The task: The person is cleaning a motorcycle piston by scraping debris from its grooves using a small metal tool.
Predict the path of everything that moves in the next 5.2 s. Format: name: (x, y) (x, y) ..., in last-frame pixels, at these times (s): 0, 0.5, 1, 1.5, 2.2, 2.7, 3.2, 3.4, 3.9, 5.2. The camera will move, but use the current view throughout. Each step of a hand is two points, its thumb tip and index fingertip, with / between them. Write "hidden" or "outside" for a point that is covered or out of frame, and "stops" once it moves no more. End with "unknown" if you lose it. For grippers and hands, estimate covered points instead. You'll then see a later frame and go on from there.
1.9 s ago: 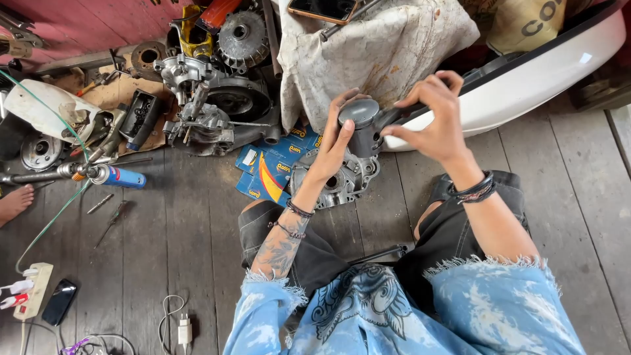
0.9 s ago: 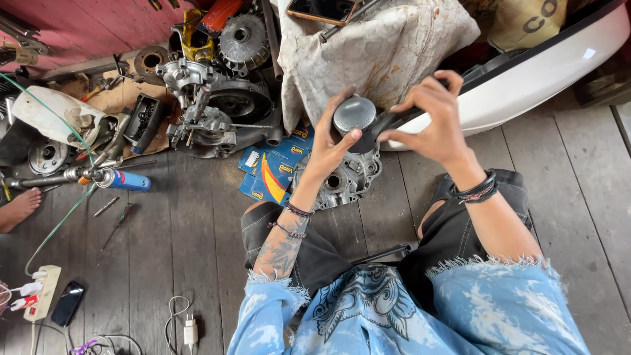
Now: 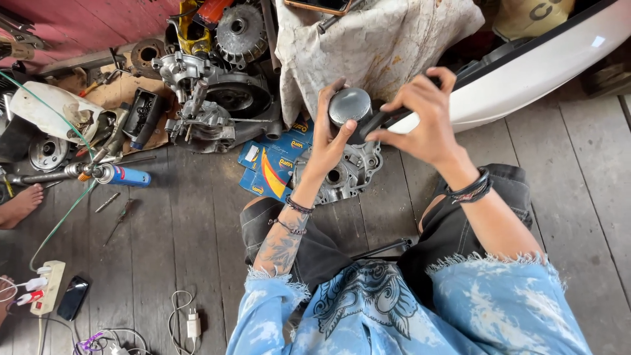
silver metal piston: (351, 113) (350, 115) (353, 119) (354, 123) (344, 131) (345, 124) (349, 126) (349, 125) (352, 128) (348, 123)
dark flat metal scraping tool: (396, 110) (395, 111) (405, 103) (416, 94) (396, 121) (395, 137) (405, 130) (403, 137) (410, 131) (398, 134)
left hand: (352, 119)/(343, 81) (354, 120)/(342, 80) (344, 116)/(346, 80) (339, 118)/(349, 87) (322, 109)/(346, 90) (316, 96)/(356, 87) (333, 101)/(361, 93) (333, 91)/(344, 98) (333, 97)/(357, 102) (323, 101)/(349, 91)
right hand: (368, 142)/(386, 113) (363, 138)/(385, 112) (370, 132)/(392, 104) (375, 119)/(402, 98) (373, 113)/(377, 113) (360, 136)/(366, 131) (368, 126)/(379, 125) (364, 139)/(373, 138) (375, 133)/(384, 132) (372, 153)/(378, 143)

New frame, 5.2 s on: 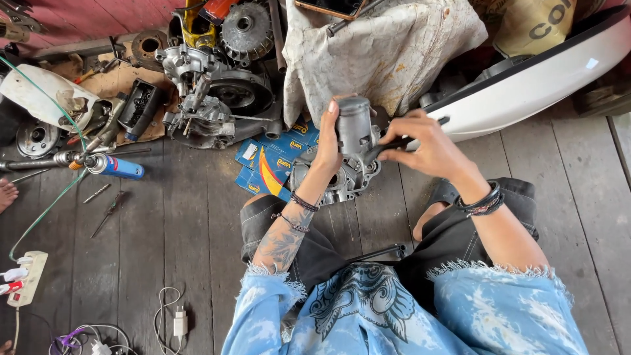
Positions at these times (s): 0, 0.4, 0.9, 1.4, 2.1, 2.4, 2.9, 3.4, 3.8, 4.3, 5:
dark flat metal scraping tool: (404, 139) (402, 129) (401, 127) (402, 124) (399, 127) (405, 123) (405, 124) (400, 131) (404, 123) (406, 122) (401, 130)
left hand: (331, 103)/(357, 95) (334, 112)/(347, 94) (335, 114)/(343, 95) (350, 119)/(341, 94) (358, 124)/(344, 95) (357, 123)/(346, 95) (358, 124)/(347, 98) (358, 124)/(349, 97) (358, 122)/(347, 94) stops
right hand: (378, 156)/(384, 147) (382, 150)/(390, 136) (382, 144)/(391, 132) (386, 141)/(395, 129) (380, 150)/(390, 135) (387, 141)/(398, 126) (388, 141)/(397, 128) (381, 151)/(388, 137) (386, 142)/(395, 129) (390, 136)/(400, 124) (381, 147)/(389, 132)

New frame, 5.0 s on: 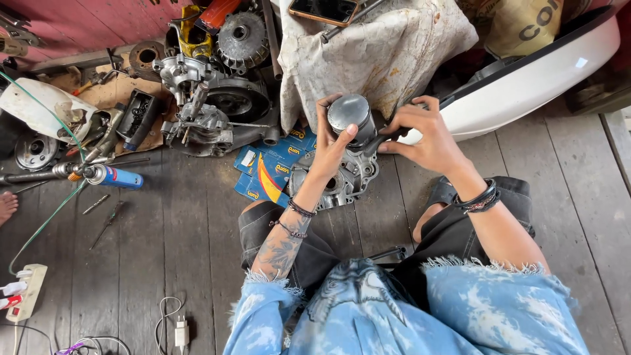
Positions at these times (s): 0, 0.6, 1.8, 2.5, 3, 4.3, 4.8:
silver metal piston: (352, 120) (352, 120) (349, 136) (354, 139) (348, 138) (353, 143) (357, 139)
dark flat metal scraping tool: (396, 131) (401, 126) (402, 141) (410, 131) (406, 146) (409, 128) (406, 136)
left hand: (354, 125)/(339, 97) (354, 124)/(340, 98) (330, 106)/(369, 102) (337, 108)/(368, 116) (328, 105)/(369, 121) (341, 108)/(370, 118) (345, 102)/(367, 110)
right hand: (377, 149)/(385, 134) (382, 141)/(391, 128) (373, 164)/(381, 153) (382, 140)/(390, 136) (375, 153)/(386, 150) (384, 149)/(392, 135) (378, 161)/(385, 146)

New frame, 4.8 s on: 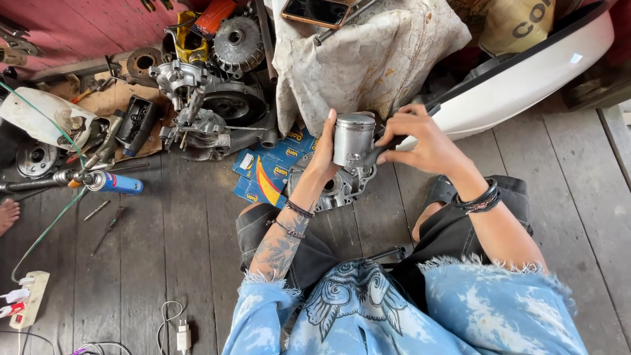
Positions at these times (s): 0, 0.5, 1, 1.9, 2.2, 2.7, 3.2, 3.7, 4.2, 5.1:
silver metal piston: (353, 140) (354, 132) (358, 134) (356, 124) (354, 121) (349, 118) (350, 120) (351, 116) (353, 117) (346, 116)
dark flat metal scraping tool: (400, 136) (412, 122) (402, 122) (404, 122) (403, 123) (396, 125) (392, 130) (397, 122) (403, 119) (413, 130)
left hand: (339, 104)/(362, 111) (331, 115)/(357, 100) (330, 115)/(362, 101) (353, 125)/(351, 94) (343, 119)/(345, 90) (344, 118)/(335, 87) (334, 113)/(335, 94) (351, 118)/(326, 85) (356, 121)/(338, 89) (354, 124)/(327, 98)
right hand: (373, 162)/(380, 147) (385, 138)/(395, 125) (381, 140)/(383, 127) (382, 139)/(393, 120) (380, 140)/(392, 122) (377, 141)/(387, 123) (368, 145)/(381, 131) (377, 136)/(390, 120) (382, 134)/(396, 117) (378, 132)/(392, 126)

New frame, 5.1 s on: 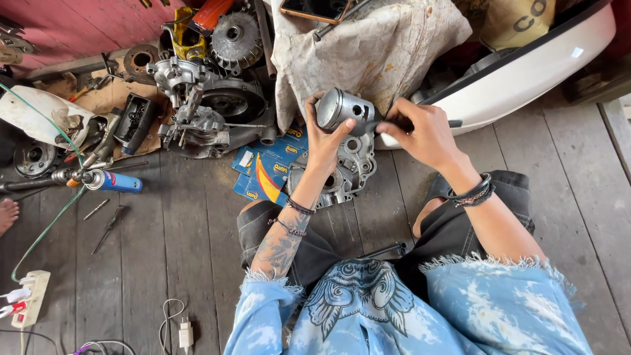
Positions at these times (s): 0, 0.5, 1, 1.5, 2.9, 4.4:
left hand: (352, 121)/(325, 94) (338, 109)/(327, 91) (353, 120)/(328, 94) (350, 119)/(329, 98) (357, 129)/(348, 89) (339, 113)/(339, 106)
right hand: (377, 127)/(391, 122) (376, 124)/(390, 128) (382, 112)/(398, 121) (378, 117)/(390, 129) (381, 118)/(391, 132) (370, 136)/(384, 138)

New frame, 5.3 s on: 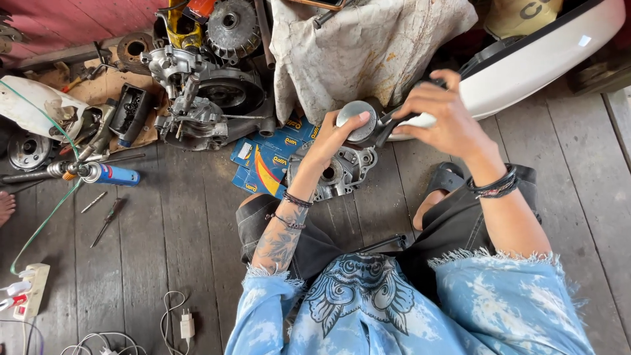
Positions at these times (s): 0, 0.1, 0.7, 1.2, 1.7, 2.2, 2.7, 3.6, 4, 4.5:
silver metal piston: (357, 121) (358, 123) (358, 124) (356, 112) (355, 111) (355, 110) (354, 103) (362, 105) (362, 106) (353, 103)
dark flat metal scraping tool: (407, 109) (408, 113) (408, 114) (414, 102) (405, 105) (410, 104) (417, 106) (406, 131) (409, 123) (404, 123)
left hand: (364, 113)/(346, 113) (366, 116)/(347, 115) (367, 118)/(348, 113) (356, 103)/(356, 101) (363, 102)/(336, 98) (360, 101)/(339, 99) (322, 95)/(355, 101) (345, 105)/(360, 101) (336, 103)/(371, 101) (320, 104)/(366, 99)
right hand: (391, 132)/(398, 121) (391, 134)/(400, 121) (389, 142)/(395, 127) (383, 126)/(394, 113) (377, 129)/(386, 118) (375, 127)/(387, 116) (399, 96)/(407, 92) (381, 123)/(384, 119) (388, 113)/(391, 112) (383, 115)/(387, 114)

